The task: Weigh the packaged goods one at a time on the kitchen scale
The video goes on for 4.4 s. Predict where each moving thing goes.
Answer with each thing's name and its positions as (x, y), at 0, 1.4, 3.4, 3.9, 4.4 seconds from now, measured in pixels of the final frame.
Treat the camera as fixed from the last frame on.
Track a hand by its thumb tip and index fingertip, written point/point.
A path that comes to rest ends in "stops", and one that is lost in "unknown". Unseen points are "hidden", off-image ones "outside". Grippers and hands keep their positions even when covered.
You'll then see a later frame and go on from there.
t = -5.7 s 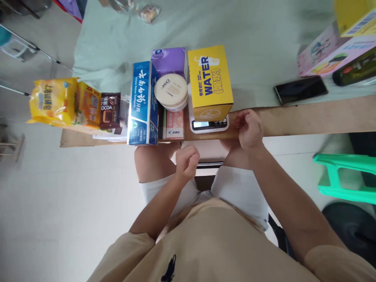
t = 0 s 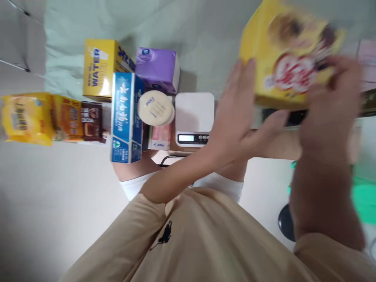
yellow cream puff snack box: (289, 56) (203, 114) (233, 67) (163, 46) (154, 49)
left hand: (276, 107)/(261, 65) (184, 171)/(181, 176) (185, 105)/(189, 81) outside/(133, 45) (103, 15)/(110, 26)
right hand: (284, 98)/(293, 72) (253, 131)/(242, 131) (245, 122)/(260, 85) unknown

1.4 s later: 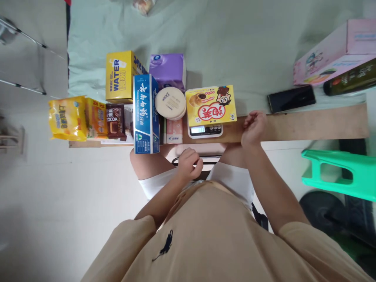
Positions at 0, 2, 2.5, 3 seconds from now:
yellow cream puff snack box: (211, 106) (237, 54) (169, 52) (164, 53)
left hand: (200, 158)/(197, 164) (210, 75)/(203, 66) outside/(146, 52) (130, 26)/(132, 36)
right hand: (260, 113)/(249, 116) (255, 96)/(263, 64) unknown

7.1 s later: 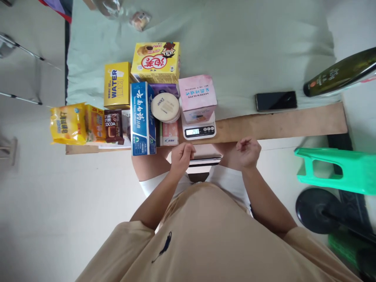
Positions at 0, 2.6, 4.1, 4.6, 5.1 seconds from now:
dark green spray bottle: (341, 73) (341, 73) hidden (301, 49) (202, 84)
left hand: (190, 144)/(193, 154) (205, 90)/(200, 84) unknown
right hand: (252, 141)/(239, 144) (206, 79)/(208, 72) unknown

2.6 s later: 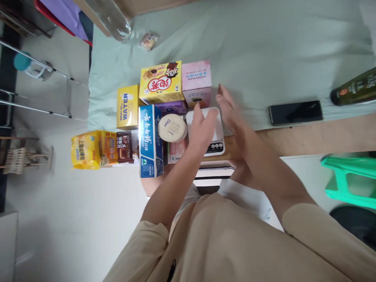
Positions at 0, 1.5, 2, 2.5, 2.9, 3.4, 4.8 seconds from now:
dark green spray bottle: (355, 89) hidden (331, 76) (209, 110) stops

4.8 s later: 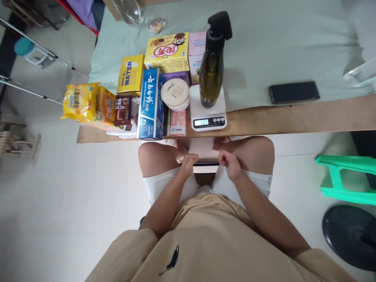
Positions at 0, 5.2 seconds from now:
left hand: (200, 156)/(201, 152) (199, 96)/(191, 64)
right hand: (225, 154)/(221, 162) (244, 55)/(243, 50)

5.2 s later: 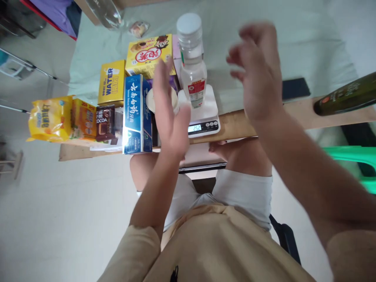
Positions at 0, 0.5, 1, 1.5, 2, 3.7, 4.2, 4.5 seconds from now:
left hand: (187, 107)/(175, 72) (204, 167)/(201, 162) (200, 160)/(204, 159) (210, 167)/(198, 176) (200, 168)/(207, 167) (211, 160)/(204, 167) stops
right hand: (233, 58)/(231, 53) (224, 160)/(229, 164) (220, 160)/(224, 163) (231, 150)/(229, 142) (217, 119)/(225, 98) unknown

